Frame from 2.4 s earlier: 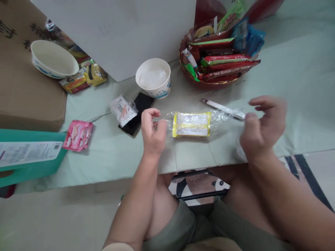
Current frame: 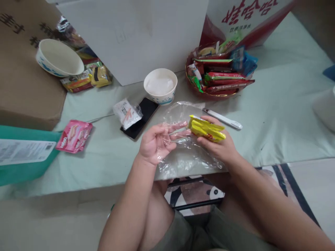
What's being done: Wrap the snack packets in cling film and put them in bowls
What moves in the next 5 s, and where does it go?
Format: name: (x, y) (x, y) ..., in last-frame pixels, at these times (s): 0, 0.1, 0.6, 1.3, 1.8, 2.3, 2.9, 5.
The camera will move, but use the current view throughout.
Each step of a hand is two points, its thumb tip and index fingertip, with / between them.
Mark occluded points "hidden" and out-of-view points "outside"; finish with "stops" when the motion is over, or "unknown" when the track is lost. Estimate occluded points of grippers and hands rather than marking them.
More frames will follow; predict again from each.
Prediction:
yellow snack packets: (207, 129) (206, 129) (294, 74) (229, 67) stops
clear cling film sheet: (186, 143) (186, 145) (185, 138) (178, 147) (188, 145) (193, 148) (206, 145) (196, 136)
left hand: (170, 129)/(164, 137) (166, 126)/(161, 134) (156, 121)/(153, 127) (154, 129)/(150, 138) (156, 127)/(152, 134) (159, 129)/(150, 138) (175, 135)/(173, 133) (142, 120)/(144, 130)
right hand: (194, 138)/(196, 121) (199, 135)/(196, 126) (257, 86)/(268, 64) (193, 137)/(197, 116) (221, 118)/(219, 119) (226, 114)/(224, 116) (242, 111)/(233, 110) (254, 111)/(257, 110)

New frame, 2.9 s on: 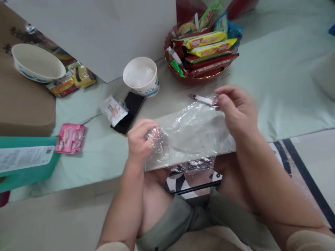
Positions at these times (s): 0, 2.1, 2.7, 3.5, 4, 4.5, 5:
clear cling film sheet: (188, 134) (179, 126) (179, 155) (181, 118) (184, 117) (185, 112) (183, 114)
left hand: (158, 128)/(157, 126) (121, 117)/(126, 126) (148, 147)/(150, 126) (161, 117)/(154, 121) (175, 129)/(170, 137) (174, 122)/(168, 129) (161, 117)/(156, 112)
right hand: (219, 94)/(214, 94) (239, 92)/(242, 91) (188, 141)/(183, 128) (186, 114)/(190, 115) (184, 115)/(186, 116) (188, 110)/(190, 108) (184, 118)/(191, 119)

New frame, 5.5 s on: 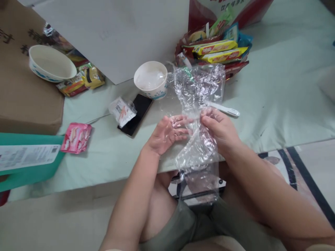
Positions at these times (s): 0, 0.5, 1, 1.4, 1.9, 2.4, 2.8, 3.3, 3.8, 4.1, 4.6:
clear cling film sheet: (196, 125) (188, 109) (188, 123) (187, 128) (187, 132) (185, 138) (182, 138) (185, 126) (185, 127) (185, 131) (187, 119)
left hand: (167, 113)/(185, 117) (180, 122)/(179, 117) (168, 127)/(172, 113) (178, 131)/(179, 126) (174, 133)/(179, 130) (159, 118)/(166, 123) (169, 135)/(165, 127) (175, 125)/(171, 115) (175, 123)/(171, 121) (166, 121)/(162, 122) (169, 123)/(167, 118)
right hand: (198, 117)/(203, 120) (192, 123)/(194, 122) (200, 123)/(198, 117) (199, 123)/(196, 116) (203, 130)/(202, 133) (203, 133)/(205, 141) (192, 130)/(198, 102) (193, 121)/(201, 121) (195, 120)/(192, 121) (205, 120)/(201, 128) (193, 124)/(200, 119)

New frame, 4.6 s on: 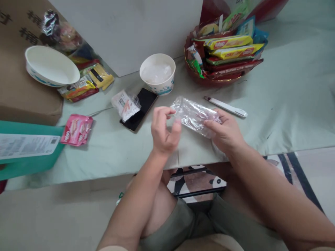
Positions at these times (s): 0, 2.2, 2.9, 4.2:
white utility knife: (227, 107) (227, 107) hidden (211, 113)
clear cling film sheet: (195, 116) (148, 103) (160, 68) (160, 68)
white snack packets: (126, 105) (126, 105) (178, 118) (193, 114)
clear cling film sheet: (126, 105) (126, 105) (178, 118) (192, 111)
left hand: (177, 120)/(174, 114) (142, 108)/(139, 114) (157, 108)/(161, 113) (195, 116)/(175, 92)
right hand: (200, 122)/(208, 117) (108, 85)/(113, 78) (158, 126)/(156, 91) (209, 122)/(202, 117)

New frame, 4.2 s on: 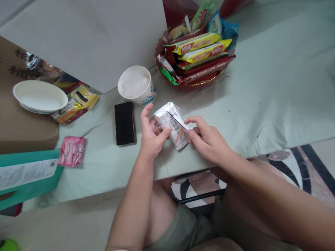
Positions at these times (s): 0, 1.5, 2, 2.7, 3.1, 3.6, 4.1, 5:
white utility knife: (184, 125) (214, 115) stops
white snack packets: (172, 125) (174, 136) (175, 137) (170, 129) (170, 129) (173, 128) (176, 121) (177, 129)
clear cling film sheet: (171, 122) (164, 133) (165, 134) (160, 128) (159, 128) (171, 125) (174, 120) (177, 141)
left hand: (171, 128)/(150, 106) (142, 127)/(140, 132) (140, 126)/(138, 131) (138, 127)/(135, 131) (138, 128)/(136, 132) (133, 129)/(131, 134) (151, 125)/(147, 121) (144, 142)/(142, 147)
right hand: (188, 132)/(182, 126) (193, 128)/(185, 119) (193, 126)/(188, 127) (179, 134)/(177, 135) (177, 137)/(178, 138) (212, 114)/(210, 112) (197, 117)/(191, 101) (201, 142)/(201, 142)

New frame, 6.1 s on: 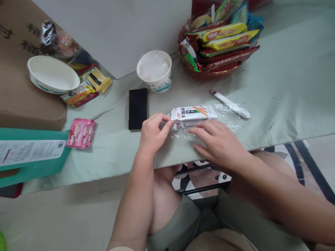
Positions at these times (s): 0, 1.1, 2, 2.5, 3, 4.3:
white snack packets: (194, 113) (196, 112) (191, 125) (184, 128) (197, 127) (198, 122)
clear cling film sheet: (195, 124) (206, 111) (194, 137) (182, 124) (194, 131) (199, 120)
left hand: (172, 121)/(171, 124) (176, 125)/(180, 128) (191, 143)/(188, 124) (155, 113)/(157, 112) (169, 129)/(169, 125) (152, 104)/(156, 100)
right hand: (194, 143)/(189, 136) (221, 112)/(213, 115) (201, 129)/(198, 129) (203, 130)/(198, 122) (212, 126)/(214, 111) (239, 92)/(234, 94)

